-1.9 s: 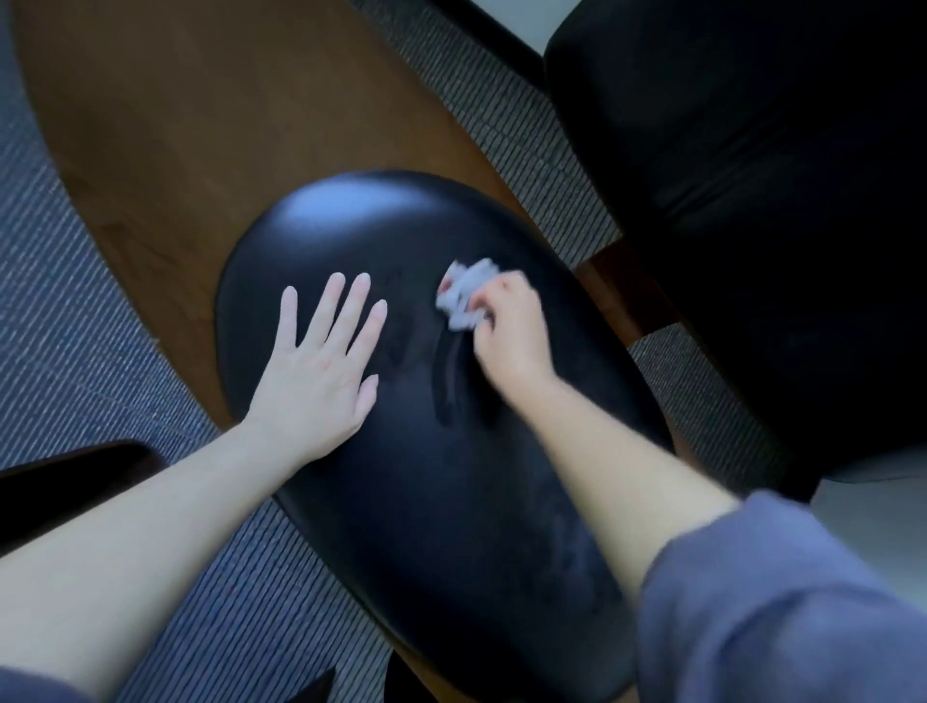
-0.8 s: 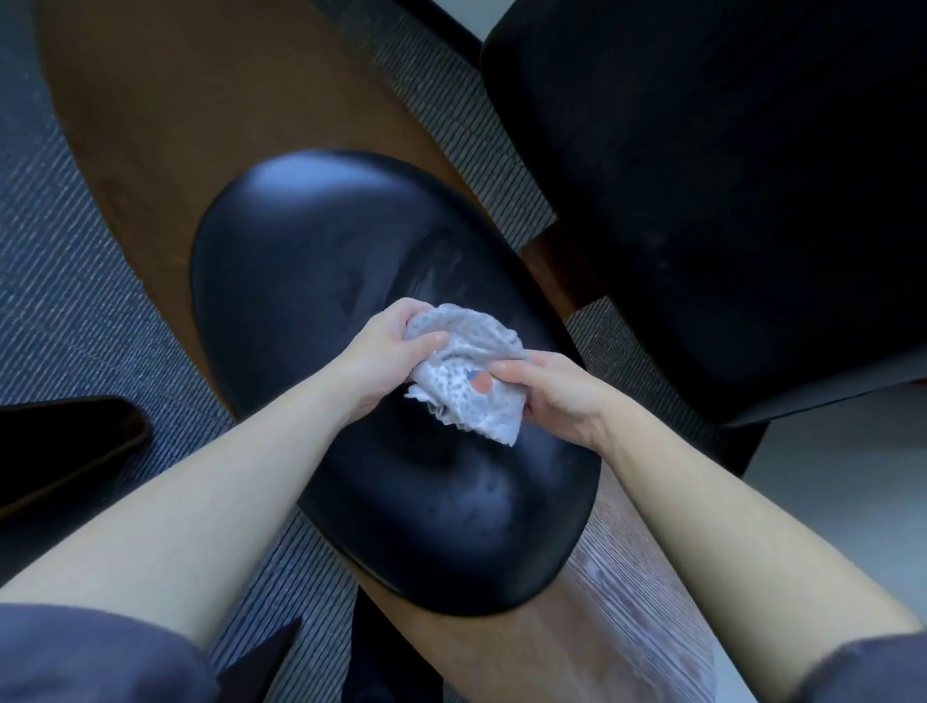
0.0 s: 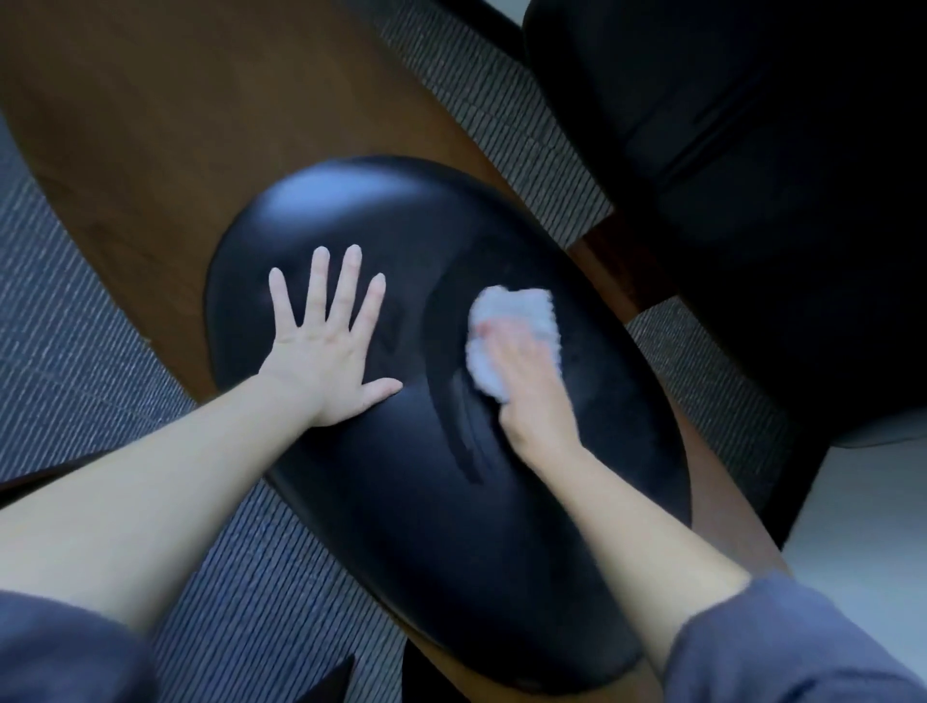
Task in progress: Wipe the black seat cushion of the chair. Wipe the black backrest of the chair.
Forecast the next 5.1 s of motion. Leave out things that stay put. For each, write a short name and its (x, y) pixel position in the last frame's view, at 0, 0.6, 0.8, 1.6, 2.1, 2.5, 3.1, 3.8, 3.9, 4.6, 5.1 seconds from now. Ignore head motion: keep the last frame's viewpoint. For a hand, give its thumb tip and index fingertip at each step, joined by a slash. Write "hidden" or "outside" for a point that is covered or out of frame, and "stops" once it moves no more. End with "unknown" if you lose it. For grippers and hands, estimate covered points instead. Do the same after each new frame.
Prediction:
small white dotted cleaning cloth: (514, 336) (481, 259) (509, 367) (516, 464) (616, 426) (620, 392) (441, 285) (600, 446) (641, 445) outside outside
left hand: (405, 374)/(371, 270) (405, 374)/(372, 270) (405, 377)/(372, 268) (361, 412)/(368, 291) (372, 459)/(378, 338) (458, 504)/(442, 374) (419, 462)/(318, 368) (448, 515)/(380, 407) (454, 529)/(394, 418) outside/(893, 631) outside
right hand: (514, 382)/(500, 334) (458, 279)/(462, 228) (520, 419)/(495, 362) (504, 522)/(500, 445) (580, 451)/(601, 398) (603, 424)/(612, 369) (436, 350)/(417, 285) (616, 507)/(583, 445) (633, 504)/(614, 435) outside unknown

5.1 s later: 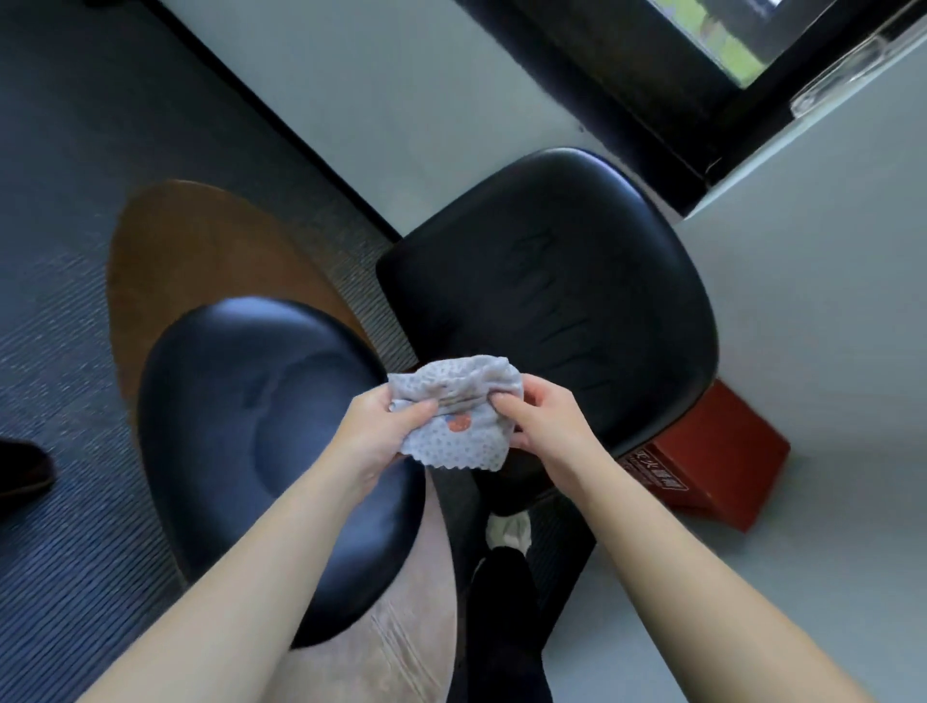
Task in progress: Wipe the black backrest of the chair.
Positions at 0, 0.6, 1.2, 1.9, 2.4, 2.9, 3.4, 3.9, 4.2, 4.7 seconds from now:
small white dotted cleaning cloth: (456, 410) (566, 109) (648, 199) (704, 309) (700, 368) (551, 126) (600, 188) (644, 284) (657, 348) (515, 238)
left hand: (437, 407)/(439, 395) (563, 136)/(557, 135) (635, 226)/(669, 198) (691, 335)/(702, 331) (684, 379)/(699, 381) (532, 160)/(539, 126) (601, 224)/(615, 180) (643, 321)/(661, 277) (650, 390)/(672, 348) (512, 261)/(513, 256)
right hand: (495, 402)/(479, 396) (680, 219)/(657, 219) (714, 244)/(690, 230) (726, 286)/(699, 292) (707, 289)/(693, 298) (657, 209)/(648, 197) (657, 214)/(644, 200) (668, 222)/(653, 204) (676, 234)/(670, 211) (639, 205)/(637, 171)

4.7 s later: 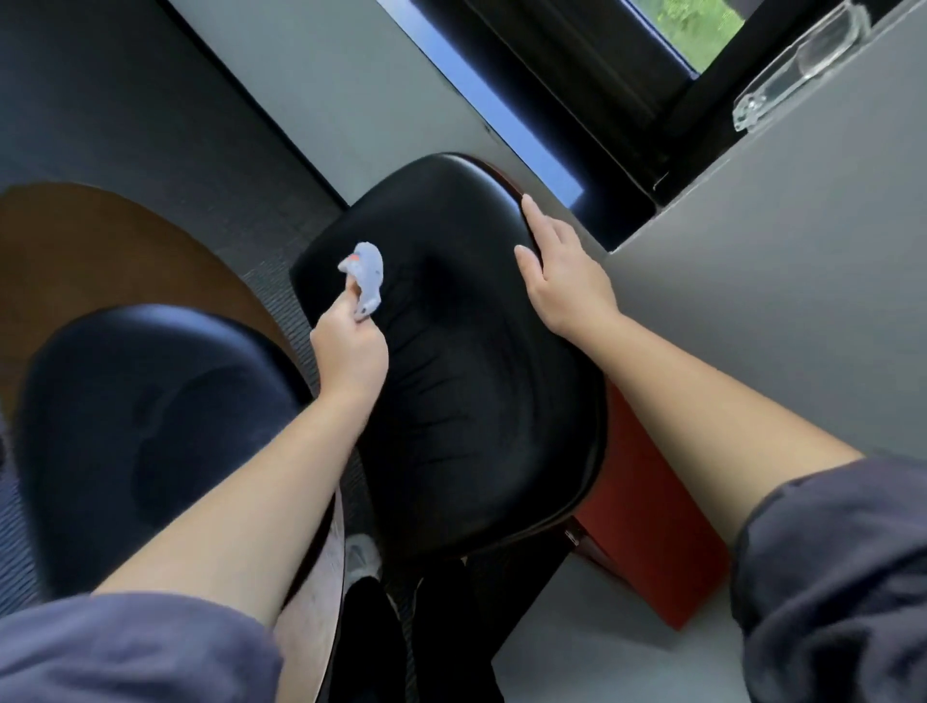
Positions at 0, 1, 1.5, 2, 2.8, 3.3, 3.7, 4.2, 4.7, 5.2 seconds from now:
small white dotted cleaning cloth: (364, 277) (371, 201) (436, 259) (420, 296) (460, 363) (491, 407) (510, 448) (486, 492) (478, 515) (564, 508)
left hand: (351, 308)/(367, 297) (377, 242)/(383, 214) (443, 305)/(447, 243) (431, 331)/(434, 287) (470, 395)/(480, 348) (493, 443)/(508, 384) (513, 496)/(531, 430) (486, 546)/(493, 472) (476, 519)/(492, 506) (471, 486)/(477, 467)
right hand: (522, 243)/(529, 195) (524, 249)/(531, 197) (525, 248)/(530, 198) (524, 246)/(530, 196) (536, 271)/(543, 219) (574, 343)/(581, 295) (579, 373)/(591, 322) (581, 384)/(597, 334) (599, 413)/(606, 372) (572, 525)/(574, 492)

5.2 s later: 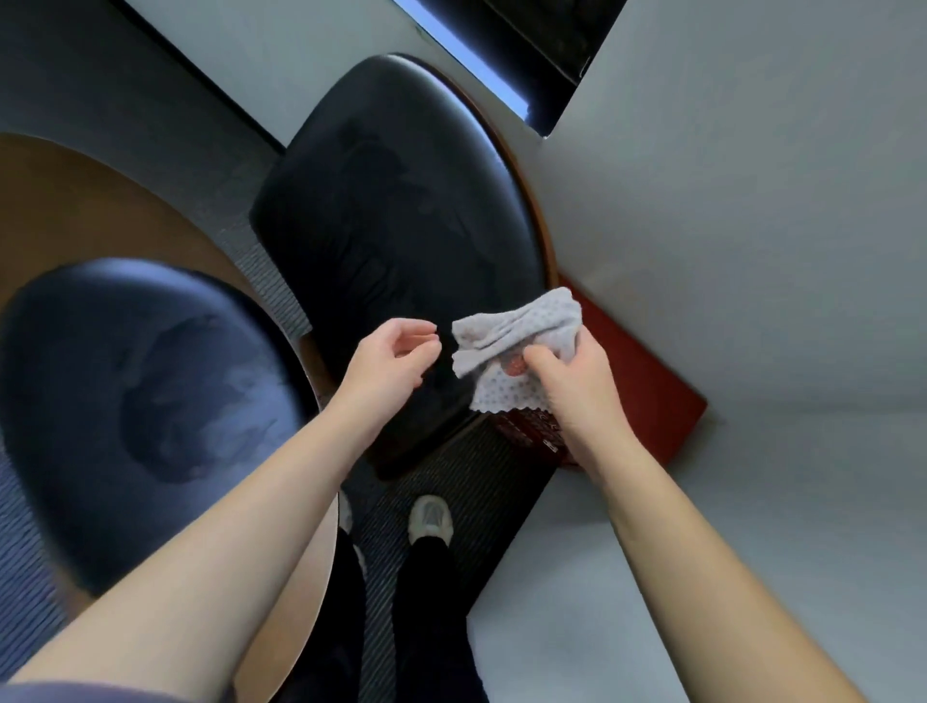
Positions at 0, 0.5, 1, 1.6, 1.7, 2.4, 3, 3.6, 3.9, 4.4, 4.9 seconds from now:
small white dotted cleaning cloth: (516, 345) (497, 368) (439, 443) (470, 362) (451, 376) (368, 425) (331, 343) (326, 293) (378, 186) (372, 125) (317, 108)
left hand: (434, 346)/(438, 329) (416, 310)/(493, 271) (399, 408)/(448, 367) (379, 468)/(407, 419) (377, 478)/(406, 424) (354, 423)/(362, 393) (295, 320)/(322, 325) (284, 293)/(271, 283) (326, 271)/(331, 237) (335, 224)/(323, 168) (297, 248)/(293, 192)
right hand: (523, 357)/(524, 330) (484, 400)/(494, 363) (427, 467)/(431, 434) (473, 403)/(468, 375) (457, 419)/(447, 396) (390, 411)/(368, 407) (337, 326)/(337, 331) (338, 271)/(358, 279) (394, 204)/(390, 189) (382, 160)/(360, 122) (317, 145)/(303, 98)

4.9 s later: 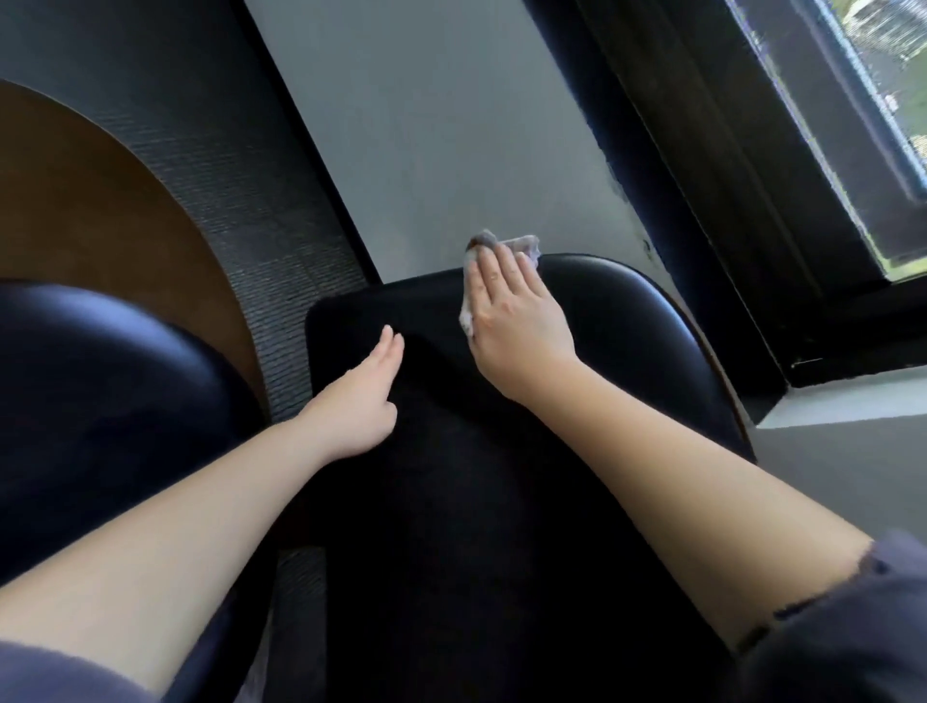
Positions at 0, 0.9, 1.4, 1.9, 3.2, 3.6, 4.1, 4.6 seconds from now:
small white dotted cleaning cloth: (497, 268) (320, 306) (425, 300) (553, 329) (595, 607) (597, 690) (592, 660) outside
left hand: (377, 402)/(401, 329) (319, 450)/(336, 383) (341, 442)/(365, 372) (422, 417)/(456, 340) (450, 670)/(509, 591) (430, 673)/(506, 601) (421, 689)/(501, 615) (504, 699)/(484, 636)
right hand: (477, 307)/(483, 248) (314, 344)/(302, 302) (439, 343)/(415, 295) (571, 375)/(536, 320) (610, 686)/(568, 597) outside/(569, 681) outside/(567, 646) (604, 700)/(589, 679)

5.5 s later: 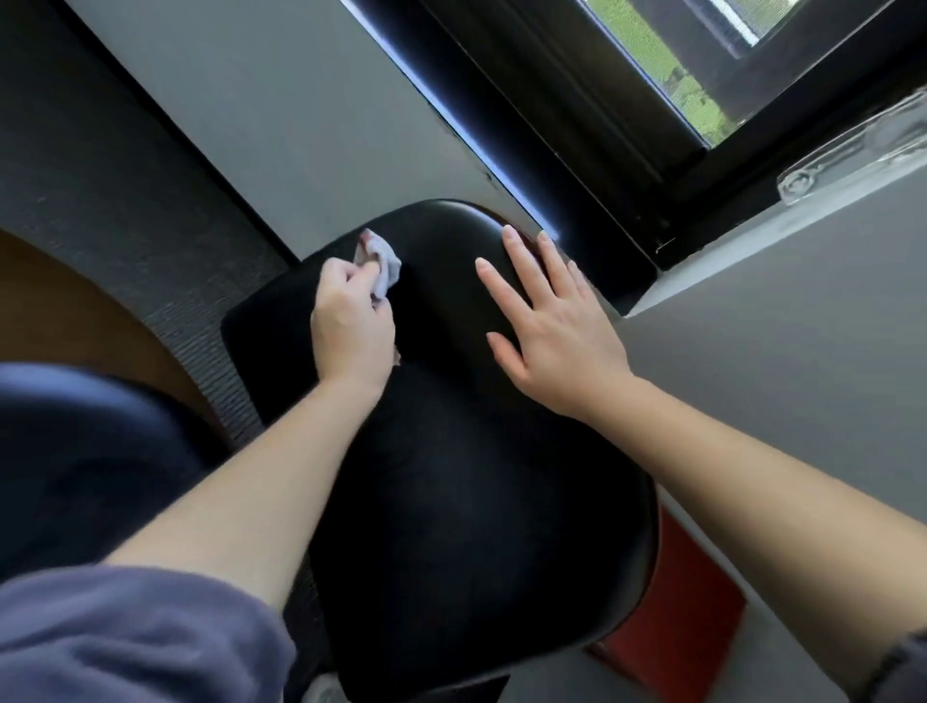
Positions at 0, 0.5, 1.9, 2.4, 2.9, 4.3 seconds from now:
small white dotted cleaning cloth: (378, 267) (392, 293) (486, 479) (488, 618) (479, 639) (491, 675)
left hand: (367, 283)/(373, 279) (378, 317)/(392, 296) (474, 491)/(488, 478) (473, 631)/(488, 624) (464, 640)/(476, 642) (477, 670)/(490, 694)
right hand: (493, 332)/(489, 261) (496, 333)/(491, 262) (506, 375)/(498, 311) (549, 533)/(537, 471) (586, 535)/(552, 490) (553, 556)/(544, 497)

